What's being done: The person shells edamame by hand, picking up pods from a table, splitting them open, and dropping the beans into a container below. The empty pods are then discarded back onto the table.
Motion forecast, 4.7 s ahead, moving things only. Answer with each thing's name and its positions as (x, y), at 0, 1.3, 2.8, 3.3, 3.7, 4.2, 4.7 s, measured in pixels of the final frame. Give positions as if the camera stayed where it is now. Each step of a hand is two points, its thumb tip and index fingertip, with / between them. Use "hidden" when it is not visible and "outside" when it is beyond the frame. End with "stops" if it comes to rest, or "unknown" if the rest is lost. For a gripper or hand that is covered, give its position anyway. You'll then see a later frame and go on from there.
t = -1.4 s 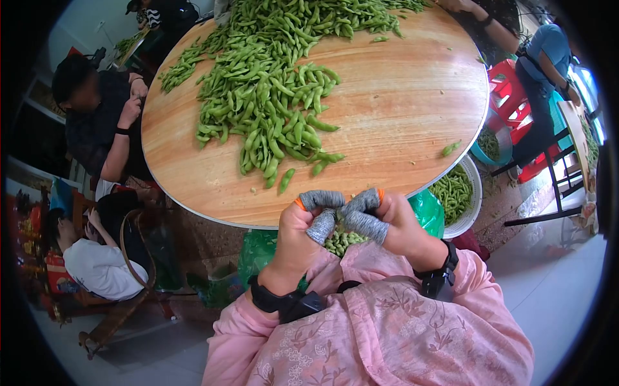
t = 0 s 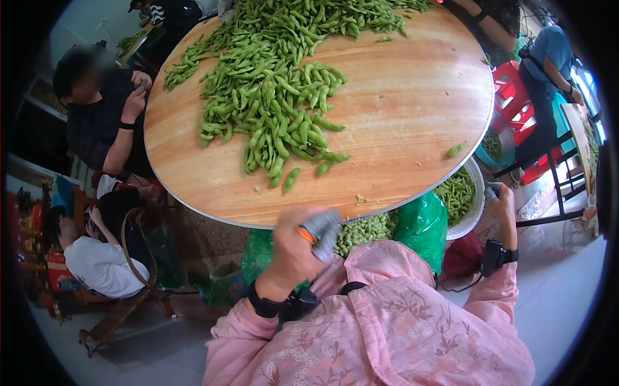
green edamame pod: (290, 179) (361, 208) (351, 218) (352, 217) (371, 221) hidden hidden
green edamame pod: (324, 167) (324, 167) (324, 167) (324, 167) (324, 167) (342, 183) (361, 201)
left hand: (335, 229)/(339, 216) (356, 228)/(353, 208) (337, 207)/(346, 220) (355, 220)/(356, 225) (355, 237)/(362, 232) (322, 173)/(310, 165) (355, 217)/(358, 219)
right hand: (490, 191)/(490, 188) (383, 214)/(373, 210) (363, 229)/(359, 217) (370, 229)/(363, 218) (393, 226)/(385, 214) (471, 187)/(472, 182) (374, 193)/(363, 204)

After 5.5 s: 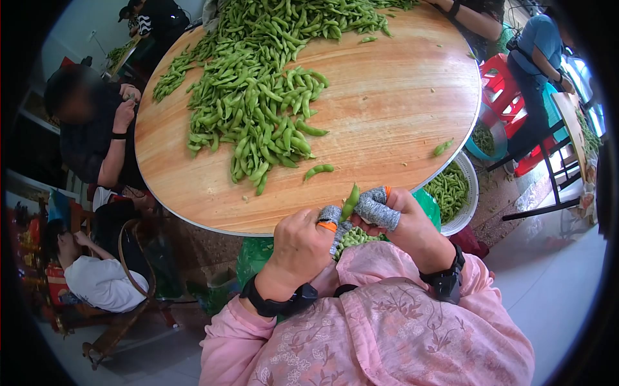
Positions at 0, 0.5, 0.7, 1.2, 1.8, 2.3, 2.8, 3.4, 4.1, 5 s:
green edamame pod: (350, 203) (349, 211) (342, 211) (346, 213) (336, 226) (373, 213) hidden hidden hidden hidden
curved green edamame pod: (318, 170) (318, 170) (318, 170) (318, 170) (318, 170) (318, 170) (330, 186) (345, 208) (346, 222) (348, 222)
left hand: (328, 230)/(330, 215) (337, 229)/(336, 222) (346, 222)/(345, 217) (339, 235)/(343, 230) (346, 233)/(343, 220) (341, 234)/(347, 220) (335, 181)/(324, 170) (343, 226)/(341, 200) (336, 237)/(333, 222) (331, 245)/(332, 227)
right hand: (362, 205)/(355, 219) (359, 214)/(352, 219) (354, 212)/(352, 216) (353, 225)/(357, 232) (349, 233)/(350, 234) (386, 214)/(383, 213) (449, 176)/(447, 168) (360, 201)/(349, 204) (363, 210)/(355, 218) (366, 212)/(362, 220)

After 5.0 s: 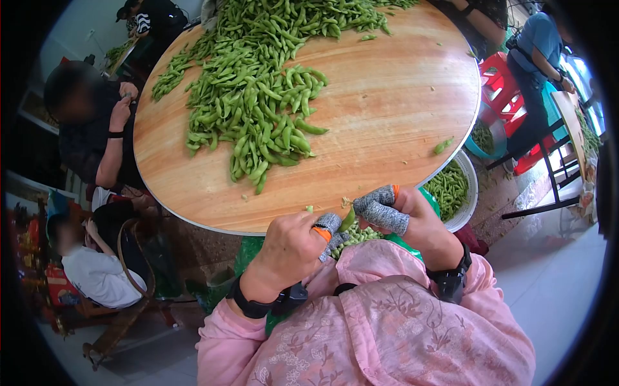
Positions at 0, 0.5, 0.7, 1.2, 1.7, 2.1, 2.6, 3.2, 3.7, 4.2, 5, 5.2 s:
curved green edamame pod: (347, 220) (351, 223) (352, 224) (354, 225) (352, 221) (349, 220) (351, 214) (345, 219) (342, 216) (347, 208) (347, 211) (354, 203)
left hand: (330, 244)/(331, 225) (324, 241)/(320, 241) (327, 241)/(323, 241) (329, 241)/(323, 240) (349, 242)/(348, 236) (345, 229)/(342, 224) (350, 240)/(346, 227) (343, 239)/(339, 228) (341, 223)/(337, 215) (340, 226)/(339, 209) (335, 231)/(346, 232) (340, 222)/(347, 217)
right hand: (366, 210)/(361, 219) (365, 223)/(365, 230) (362, 224)/(362, 230) (366, 225)/(366, 228) (371, 219)/(364, 222) (361, 224)/(352, 224) (360, 217)/(352, 222) (352, 222)/(346, 223) (350, 229)/(348, 226) (353, 215)/(351, 216) (358, 221)/(351, 220) (358, 211)/(352, 209)

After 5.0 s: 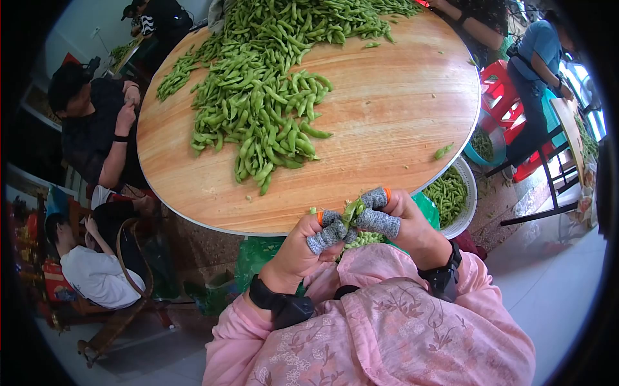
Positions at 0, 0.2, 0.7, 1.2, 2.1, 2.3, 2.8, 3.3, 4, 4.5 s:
green edamame pod: hidden hidden hidden hidden hidden hidden hidden (336, 196) (352, 196) (352, 198)
left hand: (339, 230)/(349, 231) (344, 222)/(351, 218) (349, 218)/(345, 205) (342, 228)/(341, 214) (329, 218)/(331, 196) (358, 242)/(363, 221) (298, 142)/(291, 125) (327, 183)/(322, 168) (342, 210)/(341, 208) (348, 220)/(345, 213)
right hand: (362, 220)/(355, 219) (362, 211)/(356, 210) (360, 230)/(351, 224) (363, 207)/(358, 212) (480, 182)/(482, 177) (485, 183)/(486, 183) (451, 184)/(448, 178) (348, 203)/(338, 191) (363, 207)/(357, 214) (358, 208)/(355, 213)

